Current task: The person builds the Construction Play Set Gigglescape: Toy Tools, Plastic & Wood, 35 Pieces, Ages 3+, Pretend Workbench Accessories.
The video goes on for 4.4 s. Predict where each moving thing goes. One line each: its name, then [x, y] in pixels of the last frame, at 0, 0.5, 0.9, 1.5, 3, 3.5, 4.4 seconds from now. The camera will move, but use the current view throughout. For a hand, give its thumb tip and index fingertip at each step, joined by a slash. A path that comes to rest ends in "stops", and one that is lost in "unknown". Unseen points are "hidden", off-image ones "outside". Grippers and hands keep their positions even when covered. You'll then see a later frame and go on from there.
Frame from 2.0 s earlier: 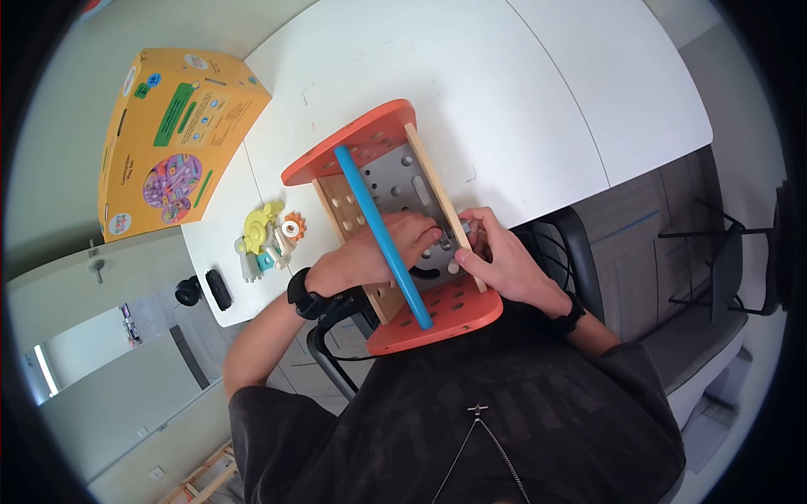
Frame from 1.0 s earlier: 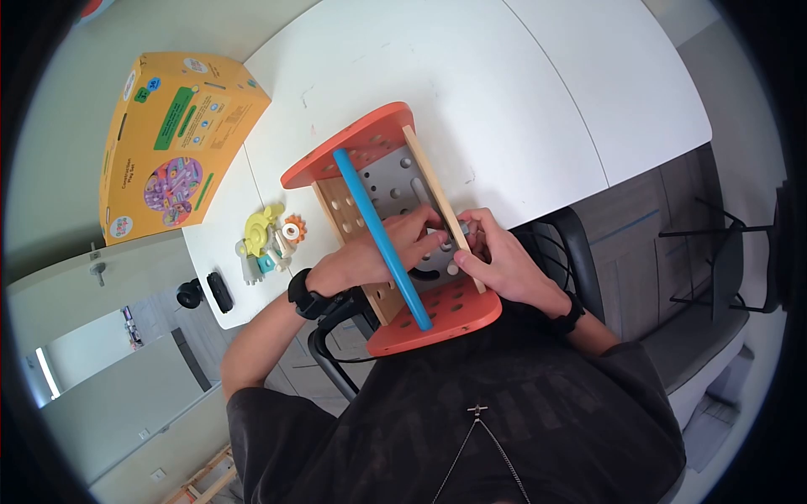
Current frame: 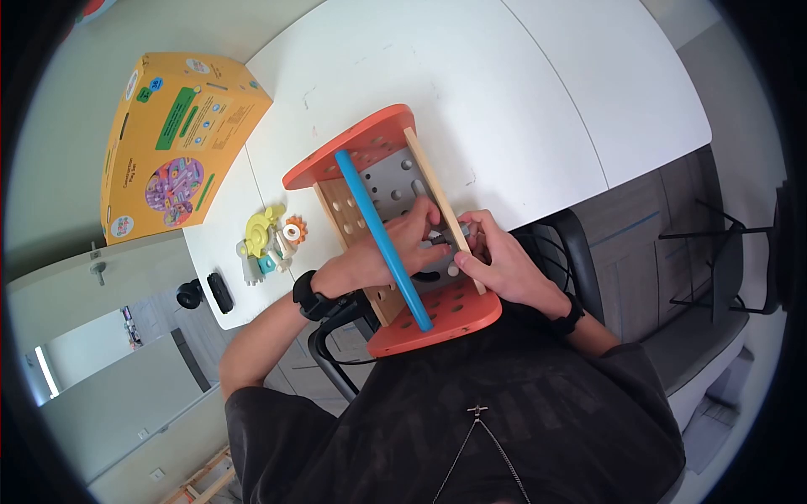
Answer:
wooden toy toolbox with orange ends and blue handle: [393, 231] [393, 231] [394, 231] [394, 236] [346, 152] stops
grey toy bolt: [465, 230] [465, 231] [465, 230] [432, 255] [385, 191] stops
left hand: [446, 239]/[437, 230] [451, 238]/[435, 242] [452, 243]/[439, 239] [382, 253]/[399, 230] [289, 272]/[276, 259] [295, 239]/[284, 233] [287, 256]/[276, 245]

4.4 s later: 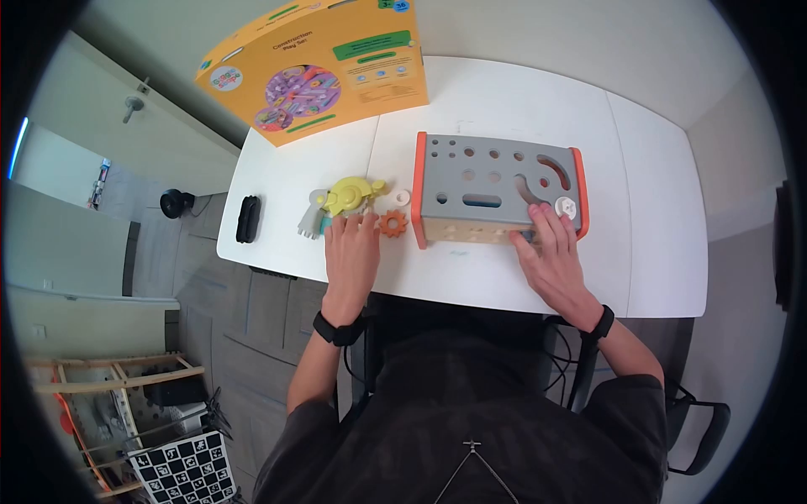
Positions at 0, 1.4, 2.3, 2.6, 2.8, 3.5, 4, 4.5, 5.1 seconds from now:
orange toy gear: [393, 223] [400, 234] [419, 269] [431, 269] [448, 274] [474, 257] [473, 248] [475, 239] [476, 234]
white toy bolt: hidden [395, 226] [414, 265] [431, 267] [448, 275] [474, 249] [472, 243] stops
left hand: [375, 233]/[374, 217] [399, 227]/[391, 224] [417, 270]/[411, 262] [429, 281]/[421, 252] [442, 288]/[438, 253] [472, 268]/[474, 204] [472, 264]/[469, 202] [474, 251]/[471, 206] [473, 243]/[468, 207]
right hand: [528, 250]/[514, 231] [523, 263]/[518, 239] [431, 283]/[428, 267] [446, 278]/[442, 267] [455, 283]/[456, 267] [479, 271]/[481, 248] [477, 263]/[474, 243] [483, 255]/[480, 233] [482, 249]/[484, 228]

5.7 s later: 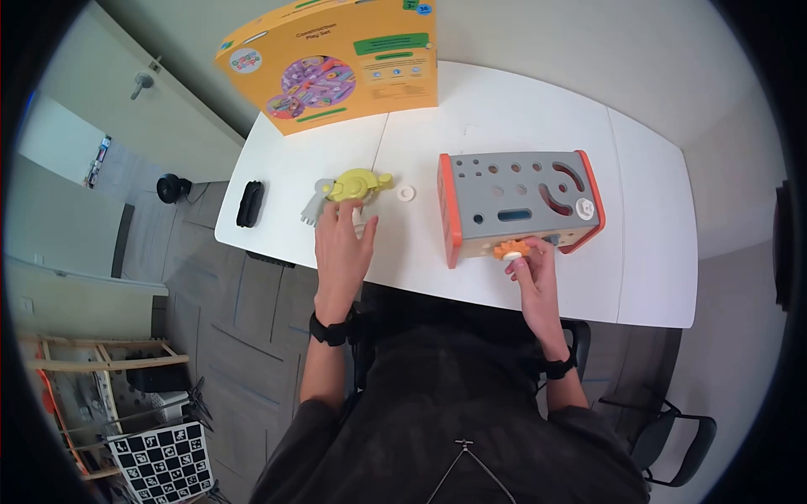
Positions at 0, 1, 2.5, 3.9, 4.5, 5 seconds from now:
wooden toy toolbox with orange ends and blue handle: [520, 202] [522, 204] [511, 247] [514, 221] stops
orange toy gear: [511, 249] [515, 248] [488, 190] hidden hidden hidden
white toy bolt: [512, 256] [517, 257] [487, 191] stops
white toy bolt: [358, 222] [426, 184] hidden [458, 238] stops
white round toy nut: [406, 193] [406, 193] [406, 193] [473, 187] [497, 219] [493, 234]
grey toy bolt: hidden [554, 243] [531, 199] stops
left hand: [373, 220]/[361, 203] [408, 187]/[422, 196] [424, 234]/[441, 251] [471, 207]/[467, 173] [492, 240]/[501, 209] [487, 251]/[502, 215]
right hand: [515, 261]/[521, 243] [571, 263]/[581, 246] [591, 248]/[591, 226] [587, 204]/[588, 187] [526, 240]/[518, 232] [499, 238]/[489, 242]

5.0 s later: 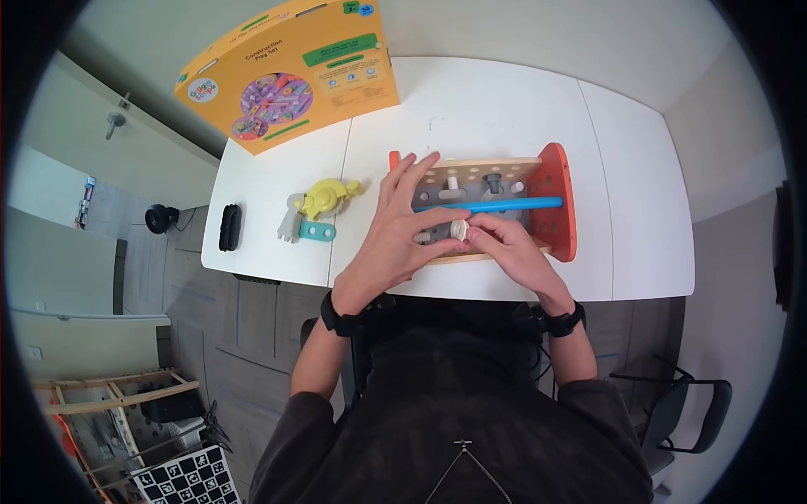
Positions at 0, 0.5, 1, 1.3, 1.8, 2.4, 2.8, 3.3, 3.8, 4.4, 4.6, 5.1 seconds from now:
white round toy nut: [459, 229] [451, 237] [429, 238] [429, 238] [427, 239] [429, 240] hidden hidden hidden hidden hidden hidden
left hand: [455, 247]/[464, 209] [419, 210]/[389, 185] [418, 216]/[397, 189] [418, 216]/[396, 190] stops
right hand: [467, 233]/[459, 237] [454, 242]/[464, 241] [433, 238]/[438, 236] [432, 238]/[436, 230] [431, 242]/[433, 231] [427, 229]/[427, 221] [422, 228]/[428, 224] [420, 233]/[428, 229] [423, 229]/[435, 226] [424, 232]/[435, 232] [418, 236]/[428, 230] [413, 244]/[421, 226]

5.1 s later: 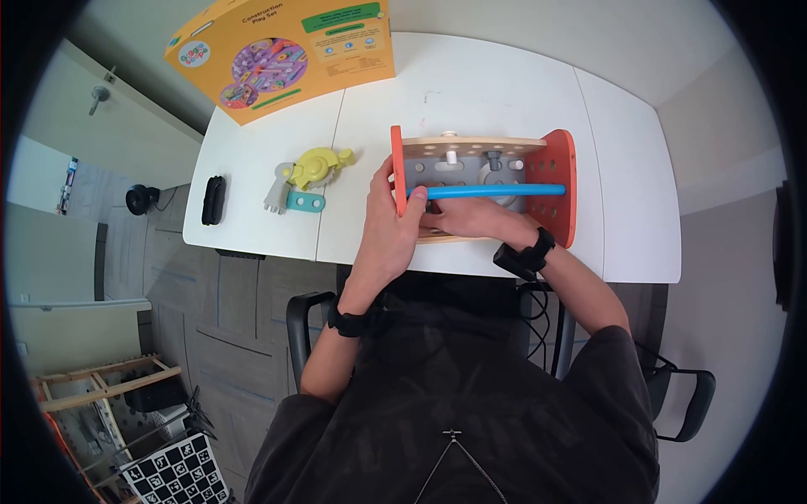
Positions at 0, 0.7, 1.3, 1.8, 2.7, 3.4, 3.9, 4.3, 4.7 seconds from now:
right hand: [409, 215]/[417, 198] [410, 211]/[414, 200] [412, 203]/[418, 198] [412, 200]/[410, 195] [412, 197]/[413, 197] [409, 204]/[409, 201] [412, 215]/[412, 206] [427, 214]/[423, 201] [582, 211]/[584, 193]

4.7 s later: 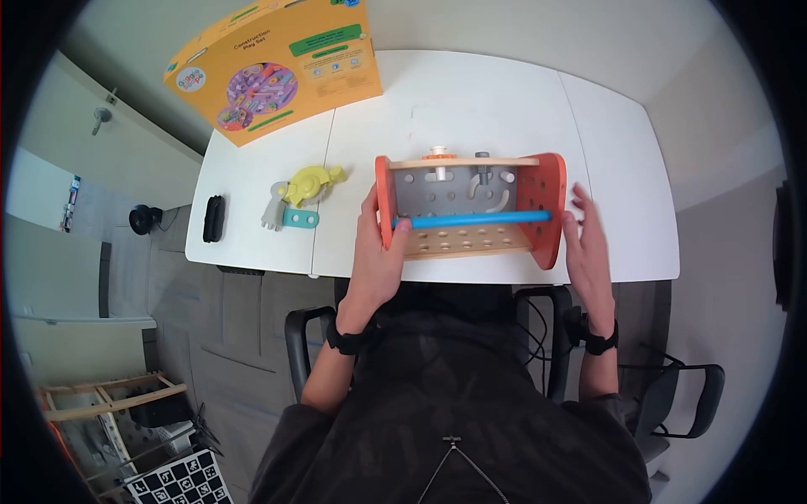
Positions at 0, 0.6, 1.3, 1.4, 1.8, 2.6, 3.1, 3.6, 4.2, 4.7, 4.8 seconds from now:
wooden toy toolbox with orange ends and blue handle: [470, 208] [459, 186] [455, 183] [456, 183] [456, 182] [456, 166] [457, 177] [454, 181] [445, 173] stops
orange toy gear: [439, 156] [433, 139] [429, 144] [429, 145] [428, 144] [431, 129] [434, 156] [432, 211] stops
white toy bolt: [439, 161] [433, 130] [428, 137] [428, 137] [428, 137] [431, 121] [434, 153] [431, 219] stops
white toy bolt: hidden hidden [390, 188] [390, 189] hidden hidden hidden hidden [357, 152] stops
yellow and grey toy saw: [305, 186] [305, 186] [305, 186] [305, 186] [305, 186] [305, 186] [305, 186] [305, 186] [305, 186] [306, 157] [291, 120]
grey toy bolt: [482, 168] [478, 138] [476, 143] [475, 145] [475, 146] [477, 129] [488, 157] [484, 209] [474, 210] stops
left hand: [407, 223]/[381, 184] [398, 225]/[382, 201] [392, 228]/[378, 203] [389, 228]/[377, 201] [380, 222]/[369, 197] [368, 176]/[365, 158] [383, 231]/[365, 180] [381, 253]/[363, 207] [315, 213]/[297, 175] [291, 190]/[279, 169] [297, 159]/[292, 147]
right hand: [565, 212]/[568, 194] [557, 182]/[529, 179] [544, 190]/[522, 182] [543, 192]/[521, 183] [543, 191]/[521, 183] [543, 175]/[520, 165] [539, 220]/[531, 191] [515, 245]/[518, 223] [505, 226]/[509, 200] [542, 208]/[560, 164] [556, 195]/[571, 150]

